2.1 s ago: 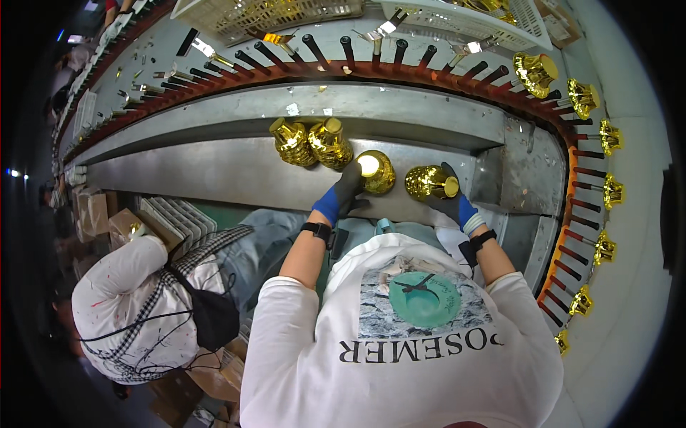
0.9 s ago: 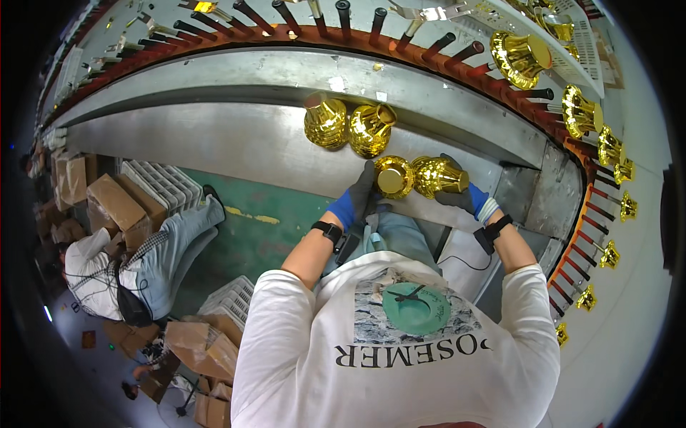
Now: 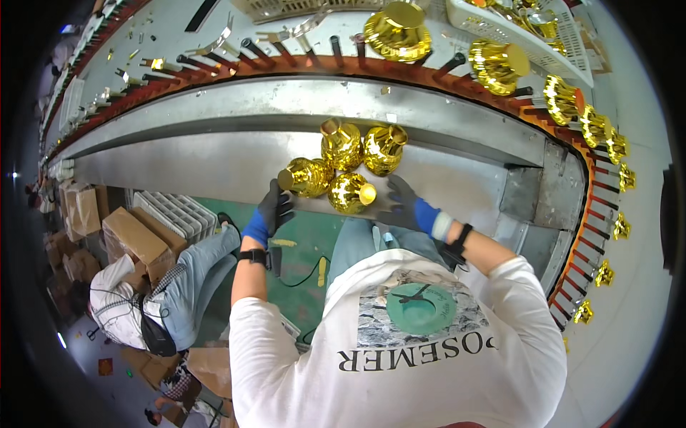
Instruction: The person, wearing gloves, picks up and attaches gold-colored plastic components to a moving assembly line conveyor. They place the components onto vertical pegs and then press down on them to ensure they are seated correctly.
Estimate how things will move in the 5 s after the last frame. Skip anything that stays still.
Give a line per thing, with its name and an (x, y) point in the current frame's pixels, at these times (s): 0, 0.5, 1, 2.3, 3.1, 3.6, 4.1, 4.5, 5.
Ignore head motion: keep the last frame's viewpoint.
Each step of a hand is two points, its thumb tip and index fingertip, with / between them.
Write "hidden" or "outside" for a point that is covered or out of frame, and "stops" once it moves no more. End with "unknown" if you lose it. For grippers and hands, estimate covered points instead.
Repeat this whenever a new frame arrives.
gold plastic cup: (397, 32) (336, 25) (423, 192) hidden hidden hidden hidden hidden hidden
gold plastic cup: (496, 64) (421, 37) (449, 177) hidden hidden hidden hidden hidden hidden
gold plastic cup: (563, 100) (563, 100) (563, 100) (447, 193) (481, 216) hidden hidden hidden hidden
gold plastic cup: (595, 126) (595, 126) (595, 126) (477, 187) (515, 211) hidden hidden hidden hidden
gold plastic cup: (615, 144) (615, 144) (615, 144) (615, 144) (502, 199) (478, 212) (457, 223) hidden hidden
gold plastic cup: (626, 178) (626, 178) (626, 178) (626, 178) (505, 177) (459, 190) (459, 190) (459, 190) hidden
gold plastic cup: (622, 226) (622, 226) (622, 226) (622, 226) (622, 226) (622, 226) (499, 66) (493, 196) (475, 217)
gold plastic cup: (605, 273) (605, 273) (605, 273) (605, 273) (605, 273) (605, 273) (566, 113) (523, 192) (503, 208)
left hand: (271, 177)/(283, 183) (373, 14)/outside (450, 201)/(445, 185) (452, 194)/(443, 176) (485, 191)/(476, 163) (452, 209)/(449, 196) (504, 58)/(484, 23) (476, 190)/(473, 162) (486, 186)/(483, 149)
right hand: (379, 214)/(385, 175) (441, 47)/(447, 9) (466, 190)/(465, 175) (477, 194)/(480, 175) (519, 181)/(521, 162) (486, 202)/(491, 179) (543, 99)/(546, 68) (516, 190)/(519, 167) (535, 171)/(550, 148)

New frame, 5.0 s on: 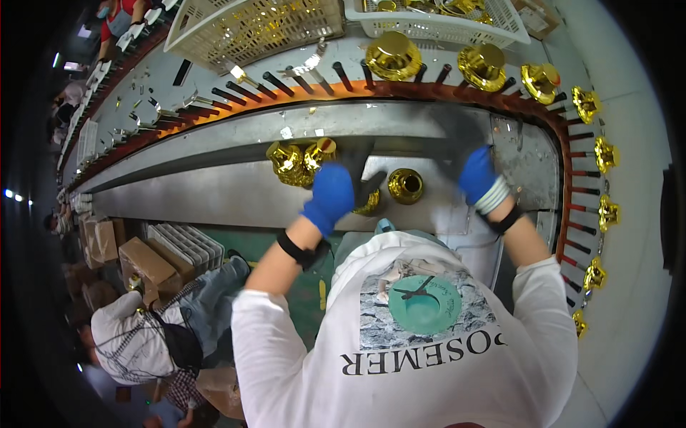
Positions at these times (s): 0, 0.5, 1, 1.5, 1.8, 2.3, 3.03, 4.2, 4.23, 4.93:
gold plastic cup: (392, 56) (362, 94) (368, 195) (364, 201) (364, 201) hidden hidden hidden hidden hidden
gold plastic cup: (482, 66) (438, 102) (405, 183) (411, 189) (411, 189) hidden hidden hidden hidden hidden
gold plastic cup: (540, 82) (540, 82) (540, 82) (428, 62) (390, 134) (381, 189) (381, 189) hidden hidden hidden
gold plastic cup: (585, 104) (585, 104) (585, 104) (496, 75) (466, 133) (420, 181) (420, 181) hidden hidden hidden
gold plastic cup: (606, 155) (606, 155) (606, 155) (606, 155) (606, 155) (606, 155) (438, 109) (371, 196) (371, 196) hidden
gold plastic cup: (608, 212) (608, 212) (608, 212) (608, 212) (608, 212) (608, 212) (502, 116) (422, 185) (422, 185) hidden
gold plastic cup: hidden hidden hidden (609, 171) (609, 171) (609, 171) (609, 171) (474, 70) (472, 74) (345, 213)
gold plastic cup: hidden hidden hidden (607, 231) (607, 231) (607, 231) (607, 231) (524, 78) (523, 78) (386, 201)
left hand: (381, 170)/(368, 136) (373, 105)/(357, 72) (373, 198)/(358, 170) (441, 51)/(425, 22) (392, 134)/(384, 102) (380, 190)/(365, 160) (408, 125)/(395, 93) (490, 86)/(482, 54) (486, 91)/(481, 57) (351, 218)/(332, 189)
right hand: (429, 139)/(430, 108) (434, 113)/(433, 86) (406, 187)/(408, 160) (486, 57)/(496, 36) (458, 136)/(464, 110) (429, 175)/(431, 147) (472, 130)/(480, 100) (517, 72)/(529, 52) (516, 77)/(528, 55) (383, 205)/(383, 176)

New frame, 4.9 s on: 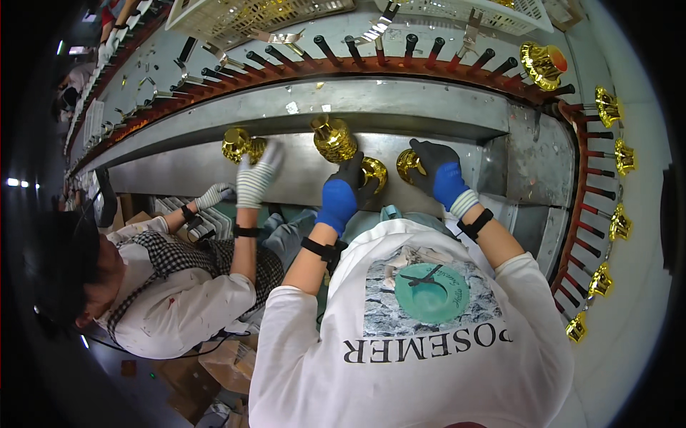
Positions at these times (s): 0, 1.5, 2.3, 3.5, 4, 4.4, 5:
gold plastic cup: (370, 174) (244, 132) hidden hidden hidden hidden hidden
gold plastic cup: (412, 166) (317, 130) (318, 130) (318, 130) hidden hidden hidden
gold plastic cup: (607, 106) (607, 106) (432, 13) (439, 139) (439, 139) hidden hidden
gold plastic cup: hidden (514, 25) (514, 25) (514, 25) (373, 95) (384, 140) (402, 137)
gold plastic cup: hidden (572, 48) (572, 48) (572, 48) (434, 54) (431, 143) (455, 141)
gold plastic cup: hidden hidden (605, 62) (605, 62) (605, 62) (605, 62) (438, 15)
gold plastic cup: hidden hidden hidden (557, 33) (557, 33) (557, 33) (508, 31)
left hand: (376, 179)/(357, 149) (216, 91)/(205, 98) (297, 7)/outside (381, 43)/(356, 16) (372, 105)/(360, 79) (388, 146)/(371, 124) (421, 17)/outside
right hand: (411, 168)/(412, 138) (291, 145)/(299, 112) outside (450, 47)/(459, 16) (434, 69)/(433, 46) (428, 147)/(431, 127) (474, 24)/(478, 8)

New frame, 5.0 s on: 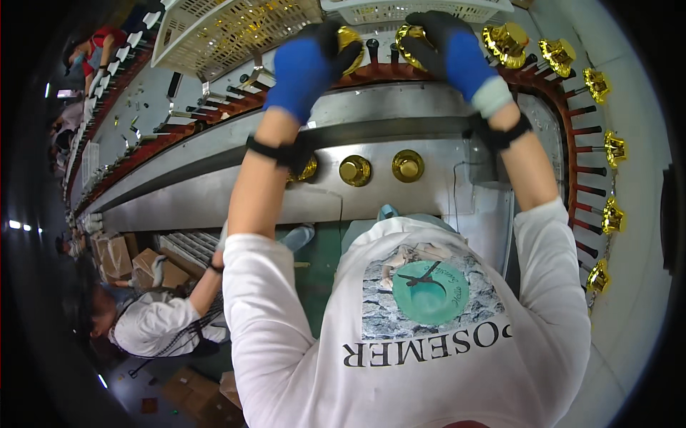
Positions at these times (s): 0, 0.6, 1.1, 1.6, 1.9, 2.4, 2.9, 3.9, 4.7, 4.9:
gold plastic cup: (345, 50) (358, 173) (346, 178) hidden hidden hidden hidden hidden hidden hidden
gold plastic cup: (413, 46) (402, 167) (398, 172) hidden hidden hidden hidden hidden hidden hidden
gold plastic cup: (505, 44) (505, 44) (398, 44) (354, 172) (356, 173) (356, 173) hidden hidden hidden hidden
gold plastic cup: (556, 56) (556, 56) (458, 46) (406, 166) (406, 172) (406, 172) hidden hidden hidden hidden
gold plastic cup: (596, 85) (596, 85) (596, 85) (596, 85) (596, 85) (436, 51) (359, 168) (372, 178) hidden hidden
gold plastic cup: (614, 149) (614, 149) (614, 149) (614, 149) (614, 149) (492, 55) (411, 162) (422, 170) hidden hidden
gold plastic cup: hidden hidden (590, 72) (590, 72) (590, 72) (590, 72) (590, 72) (453, 83) (364, 175) (364, 175)
gold plastic cup: hidden hidden hidden (607, 120) (607, 120) (607, 120) (607, 120) (527, 48) (416, 167) (416, 167)
gold plastic cup: hidden hidden hidden hidden hidden (611, 157) (611, 157) (611, 157) (611, 157) (509, 52)
gold plastic cup: hidden hidden hidden hidden hidden hidden (616, 173) (616, 173) (616, 173) (552, 57)
left hand: (354, 45)/(334, 22) (361, 169)/(343, 150) (415, 28)/(394, 3) (355, 162)/(347, 151) (376, 156)/(361, 129) (447, 42)/(432, 20) (357, 159)/(346, 142) (447, 95)/(440, 64) (420, 128)/(413, 81) (512, 60)/(505, 23)
right hand: (408, 38)/(411, 18) (402, 165)/(400, 141) (455, 30)/(461, 9) (410, 162)/(413, 141) (431, 141)/(439, 110) (486, 37)/(493, 22) (408, 160)/(409, 137) (508, 61)/(514, 43) (521, 56)/(541, 37) (538, 26)/(555, 18)

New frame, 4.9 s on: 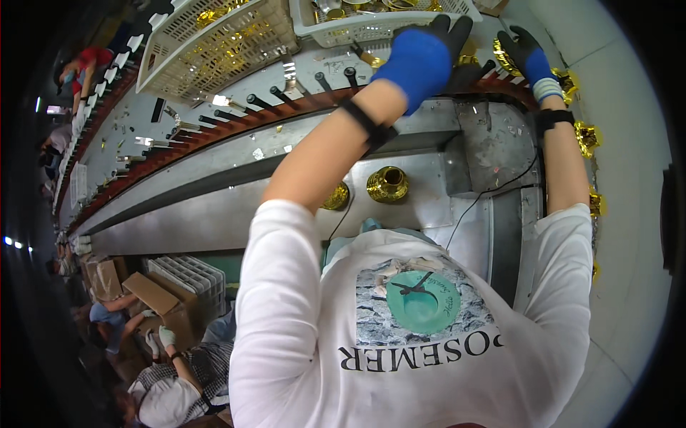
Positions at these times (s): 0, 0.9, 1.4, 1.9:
gold plastic cup: (463, 59) (324, 191) (345, 193) (345, 193)
gold plastic cup: (508, 56) (373, 182) (400, 182) (400, 182)
gold plastic cup: (565, 85) (565, 85) (489, 51) (417, 112)
gold plastic cup: (586, 138) (586, 138) (530, 58) (469, 121)
left hand: (466, 65)/(456, 31) (327, 190)/(312, 168) (481, 71)/(474, 34) (415, 123)/(402, 87)
right hand: (492, 28)/(508, 17) (377, 181)/(372, 156) (511, 34)/(523, 23) (464, 128)/(470, 91)

